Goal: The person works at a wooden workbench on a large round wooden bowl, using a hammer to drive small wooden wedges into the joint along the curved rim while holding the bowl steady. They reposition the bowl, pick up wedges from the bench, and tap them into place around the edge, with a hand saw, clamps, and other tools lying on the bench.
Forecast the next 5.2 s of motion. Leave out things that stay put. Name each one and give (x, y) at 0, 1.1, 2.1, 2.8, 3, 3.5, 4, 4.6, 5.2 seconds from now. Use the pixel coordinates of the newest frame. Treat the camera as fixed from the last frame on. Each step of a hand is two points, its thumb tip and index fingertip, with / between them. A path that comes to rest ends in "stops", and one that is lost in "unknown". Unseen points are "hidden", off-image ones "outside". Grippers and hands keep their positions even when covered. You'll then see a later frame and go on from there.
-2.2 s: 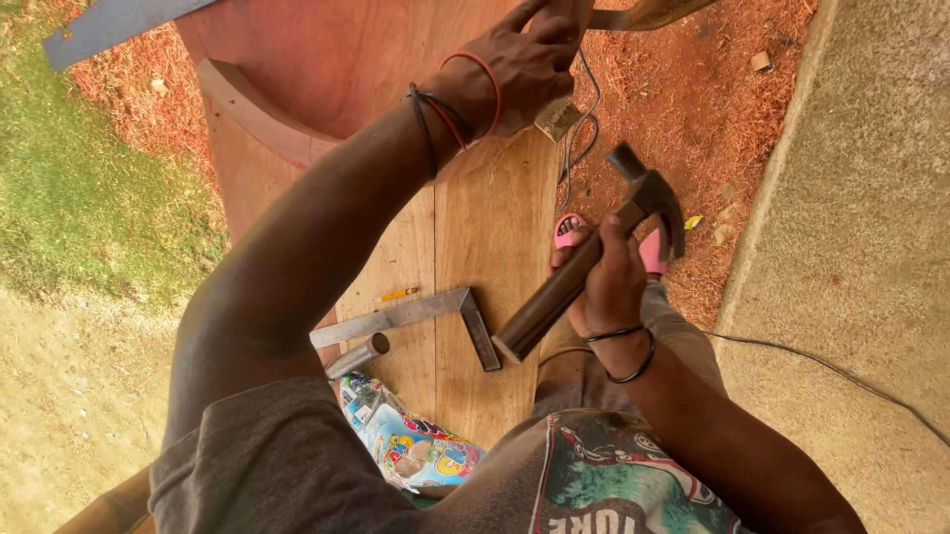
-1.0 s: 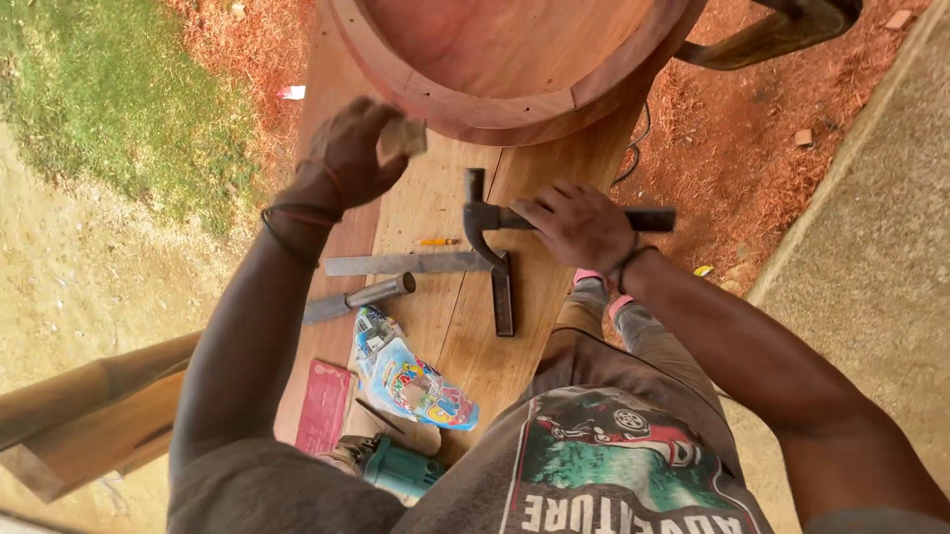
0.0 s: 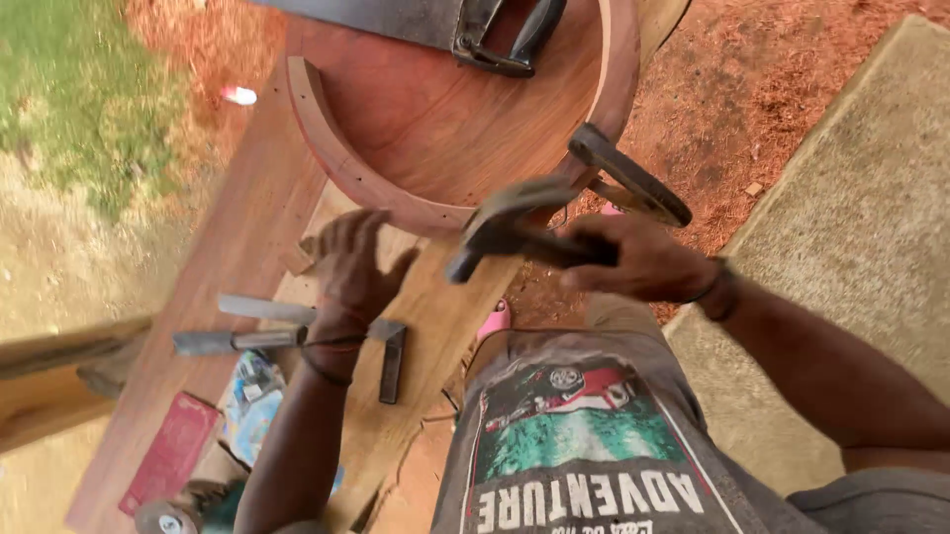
claw hammer: (542, 242) outside outside (719, 23) outside outside outside outside (771, 37)
small wooden block: (300, 258) (300, 258) (300, 258) (300, 258) (300, 258) (300, 258) (300, 258) (311, 260) (663, 38)
left hand: (414, 248)/(382, 208) (478, 241)/(477, 218) (479, 245)/(477, 219) (477, 233)/(477, 212) (472, 234)/(473, 214) (474, 230)/(473, 212) (455, 247)/(443, 225) (307, 263)/(295, 252) (656, 73)/outside
right hand: (568, 284)/(565, 252) outside outside (699, 30)/(707, 12) outside outside (647, 28)/outside (704, 26)/outside (746, 48)/(742, 40)

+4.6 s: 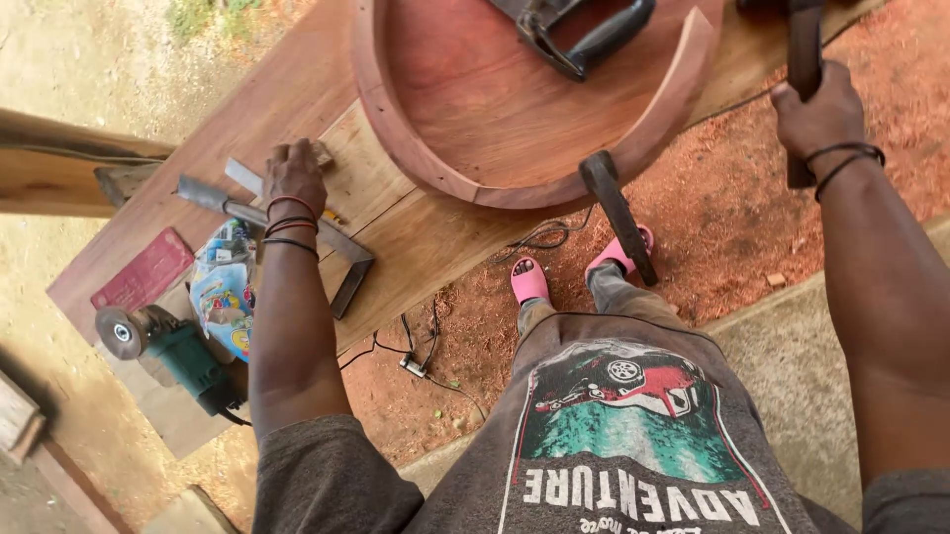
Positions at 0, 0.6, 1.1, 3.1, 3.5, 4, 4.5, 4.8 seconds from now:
claw hammer: (805, 62) (818, 135) (784, 226) (792, 264) (790, 268) (651, 350) (599, 330) (585, 308)
small wooden block: (316, 154) (698, 90) (690, 116) outside (758, 78) (602, 219) (622, 218) (614, 218)
left hand: (312, 155)/(305, 140) (680, 121)/(731, 54) (662, 127)/(709, 99) (770, 18)/outside (734, 102)/(781, 58) (579, 222)/(610, 204) (599, 211)/(625, 205) (594, 202)/(624, 202)
right hand: (777, 94)/(818, 71) (792, 135)/(795, 125) (749, 232)/(746, 225) (770, 261)/(775, 232) (771, 265)/(777, 235) (649, 343)/(636, 338) (577, 316)/(581, 307) (563, 291)/(565, 291)

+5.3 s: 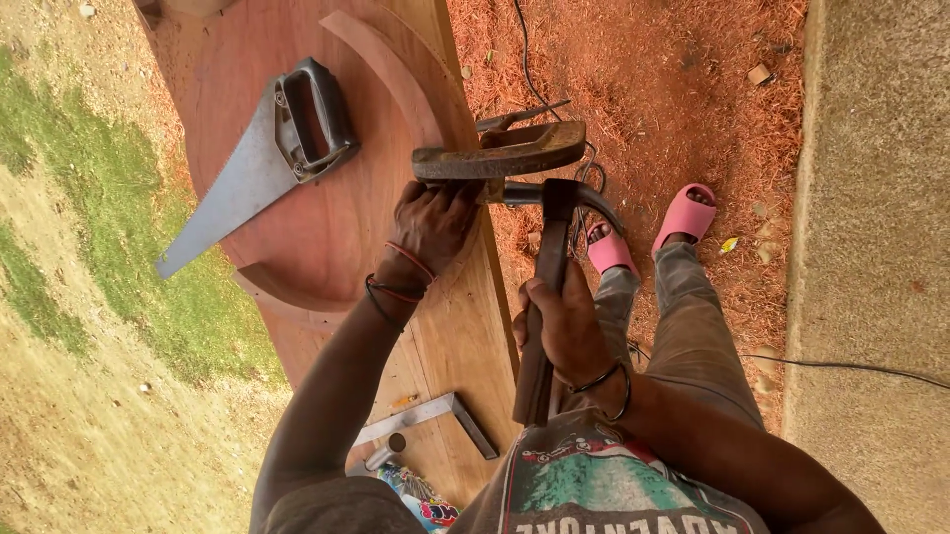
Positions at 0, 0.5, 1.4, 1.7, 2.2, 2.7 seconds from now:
claw hammer: (548, 279) (558, 277) (586, 278) (577, 281) (602, 277) (609, 270)
right hand: (538, 281)/(541, 279) (545, 284)/(549, 279) (556, 283)/(562, 278) (560, 283)/(563, 275) (579, 273)/(584, 264) (592, 268)/(591, 260)

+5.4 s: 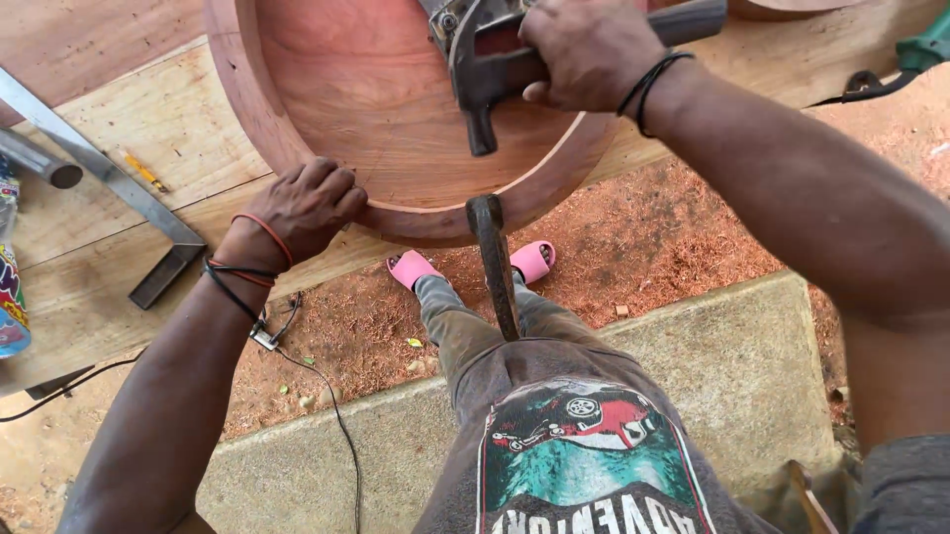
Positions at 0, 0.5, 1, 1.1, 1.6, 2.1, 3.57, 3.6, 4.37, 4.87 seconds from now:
claw hammer: (564, 56) (553, 49) (544, 44) (543, 43) (523, 71) (526, 48) (550, 50) (550, 50) (537, 85) (526, 114)

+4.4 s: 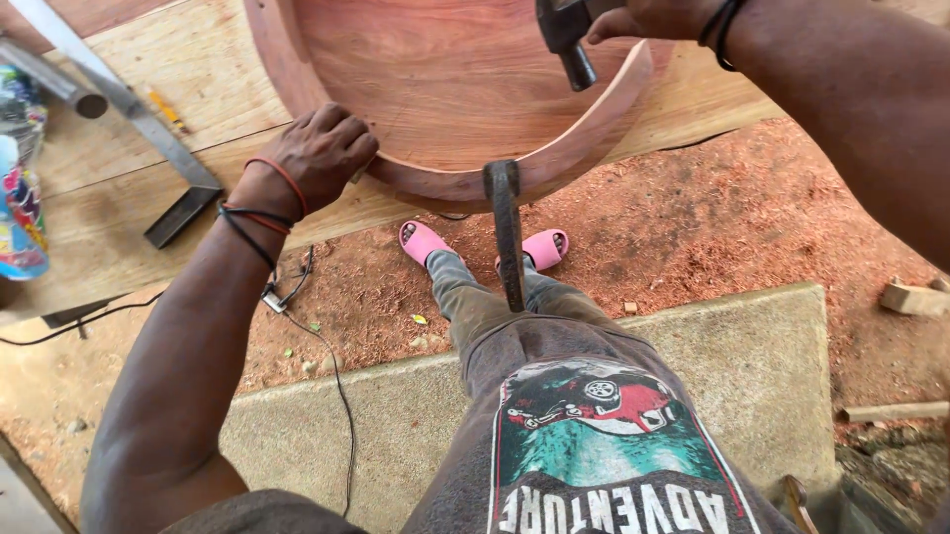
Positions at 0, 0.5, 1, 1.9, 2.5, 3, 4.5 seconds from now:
claw hammer: (568, 60) (554, 87) (589, 67) (601, 48) (610, 61) (604, 50) (566, 96)

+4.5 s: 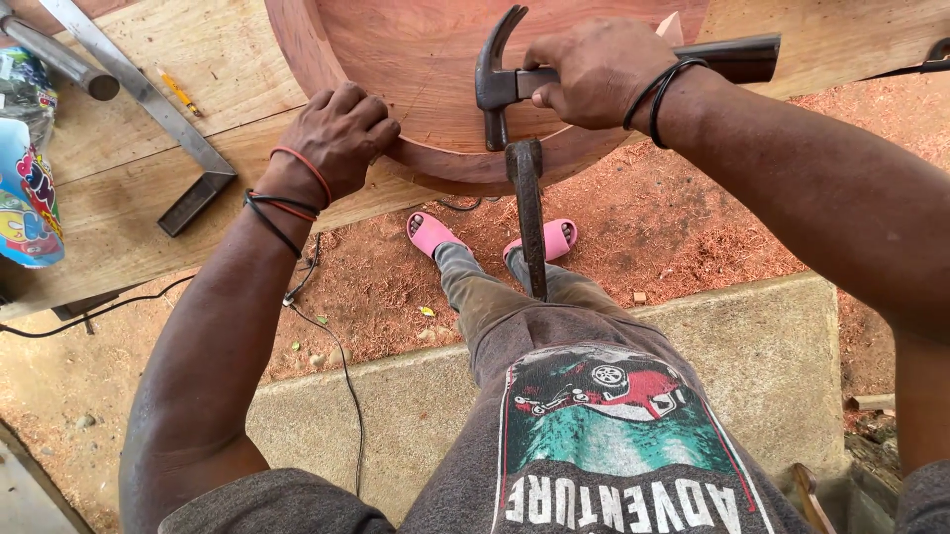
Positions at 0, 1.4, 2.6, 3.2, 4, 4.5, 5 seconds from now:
claw hammer: (594, 77) (603, 75) hidden (609, 48) (600, 31) (609, 24) (579, 42)

